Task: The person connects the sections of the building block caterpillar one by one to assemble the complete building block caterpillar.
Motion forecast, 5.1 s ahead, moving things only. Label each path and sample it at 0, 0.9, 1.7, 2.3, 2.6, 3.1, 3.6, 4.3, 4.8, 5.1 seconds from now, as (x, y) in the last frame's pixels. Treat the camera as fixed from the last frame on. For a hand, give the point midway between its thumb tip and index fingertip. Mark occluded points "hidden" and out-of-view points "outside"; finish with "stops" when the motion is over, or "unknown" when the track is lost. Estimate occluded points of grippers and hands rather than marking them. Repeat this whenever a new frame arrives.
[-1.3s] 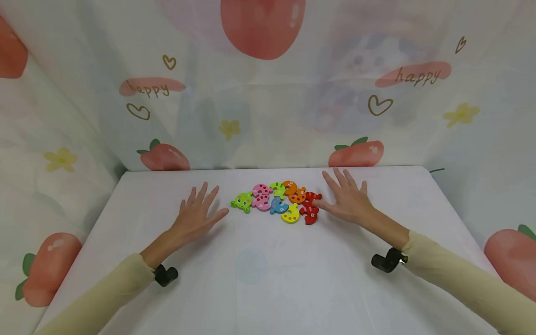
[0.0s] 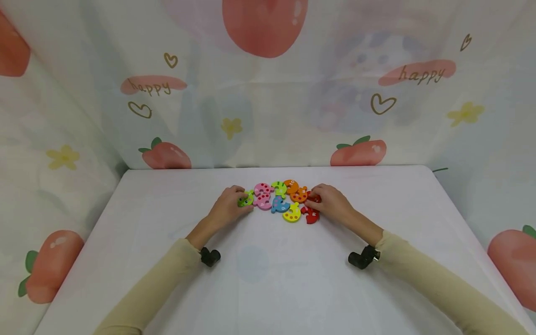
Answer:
green caterpillar head block: (246, 199) (240, 203) (233, 209) (215, 215) (211, 215) (212, 214) (212, 214) (212, 214) (214, 212) (217, 217)
red caterpillar segment: (313, 196) (318, 194) (281, 202) (235, 214) (223, 217) (223, 215) (223, 216) (223, 215) (228, 216) (228, 217)
left hand: (261, 203) (252, 209) (242, 216) (224, 221) (223, 221) (222, 221) (222, 221) (223, 221) (230, 220) (236, 216)
right hand: (317, 202) (323, 199) (285, 202) (241, 215) (230, 218) (231, 216) (231, 217) (231, 219) (267, 197) (310, 189)

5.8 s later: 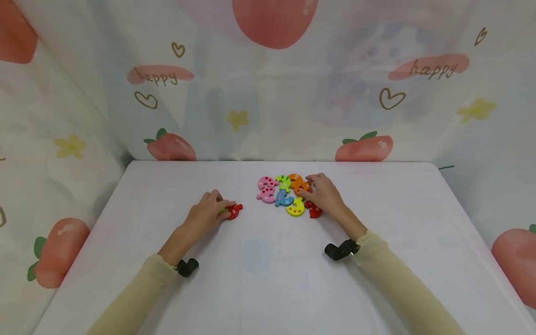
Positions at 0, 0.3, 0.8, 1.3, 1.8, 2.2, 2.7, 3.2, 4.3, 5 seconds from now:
green caterpillar head block: (219, 206) (217, 204) (215, 201) (215, 201) (214, 200) (213, 197) stops
red caterpillar segment: (233, 211) (225, 208) (224, 206) (224, 206) (223, 207) (222, 207) (220, 208) stops
orange dotted caterpillar segment: (301, 188) (304, 186) (305, 186) (306, 184) (302, 180) (293, 187) (249, 202) (235, 209) (229, 208) (229, 208)
left hand: (241, 209) (233, 206) (235, 207) (234, 207) (233, 209) (232, 209) (230, 211) stops
right hand: (310, 186) (313, 188) (313, 191) (313, 189) (306, 179) (299, 184) (255, 202) (239, 209) stops

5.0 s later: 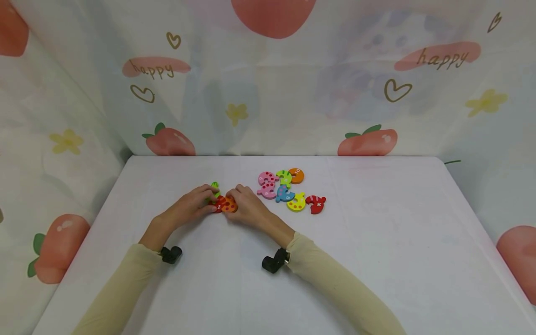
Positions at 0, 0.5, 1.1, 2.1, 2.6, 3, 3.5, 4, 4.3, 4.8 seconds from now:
right hand: (236, 205) (236, 206) (236, 208) (236, 208) (255, 201) (275, 192) (274, 196) (274, 200) (273, 202) (273, 206)

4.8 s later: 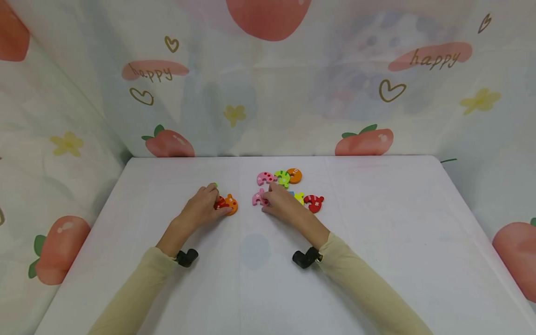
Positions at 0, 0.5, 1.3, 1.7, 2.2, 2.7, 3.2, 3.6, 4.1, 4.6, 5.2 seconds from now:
pink dotted caterpillar segment: (259, 198) (257, 198) (229, 193) (229, 193) (229, 193) (235, 195) stops
green dotted caterpillar segment: (282, 178) (282, 178) (282, 178) (282, 178) (282, 178) (282, 178) (282, 178) (282, 178) (282, 178) (283, 176) (276, 166)
right hand: (271, 206) (267, 203) (236, 195) (236, 196) (236, 197) (248, 187) (324, 174) (326, 173) (296, 176) (288, 179) (281, 168)

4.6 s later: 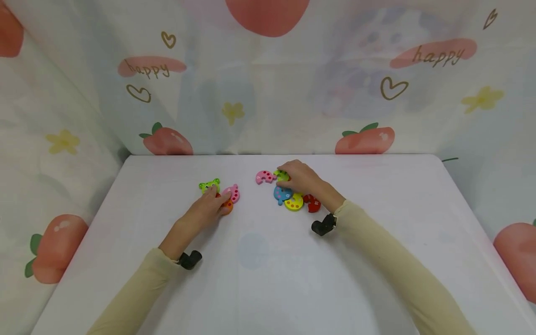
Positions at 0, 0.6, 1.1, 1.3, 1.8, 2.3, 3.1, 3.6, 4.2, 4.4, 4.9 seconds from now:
green dotted caterpillar segment: (282, 175) (275, 165) (238, 184) stops
blue caterpillar segment: (282, 195) (282, 195) (282, 195) (282, 195) (282, 195) (282, 195) (282, 195) (282, 195) (273, 194) (271, 196) (250, 188)
right hand: (287, 178) (281, 167) (245, 185) (243, 186) (244, 186) (294, 176) (314, 201) (292, 198) (280, 200) (275, 200) (256, 188)

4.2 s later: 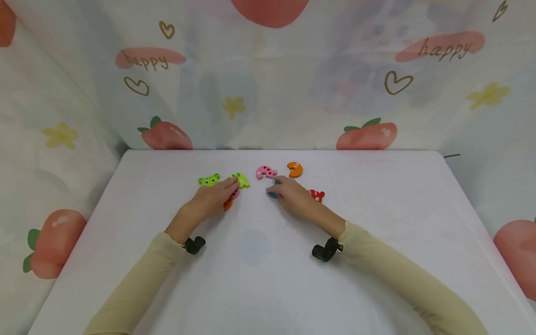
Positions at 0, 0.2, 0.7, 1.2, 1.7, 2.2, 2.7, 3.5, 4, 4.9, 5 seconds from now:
blue caterpillar segment: (275, 191) (272, 192) (250, 184) (247, 184) (247, 187) (251, 186) stops
yellow dotted caterpillar segment: (297, 196) (297, 196) (297, 196) (297, 196) (297, 196) (297, 196) (297, 196) (297, 196) (289, 198) (269, 194) (267, 194)
left hand: (243, 192) (243, 192) (243, 192) (242, 192) (245, 191) (253, 192) (256, 192) (253, 194) stops
right hand: (280, 196) (276, 197) (256, 184) (254, 186) (257, 192) (304, 169) (320, 178) (309, 198) (303, 204) (279, 194) (276, 194)

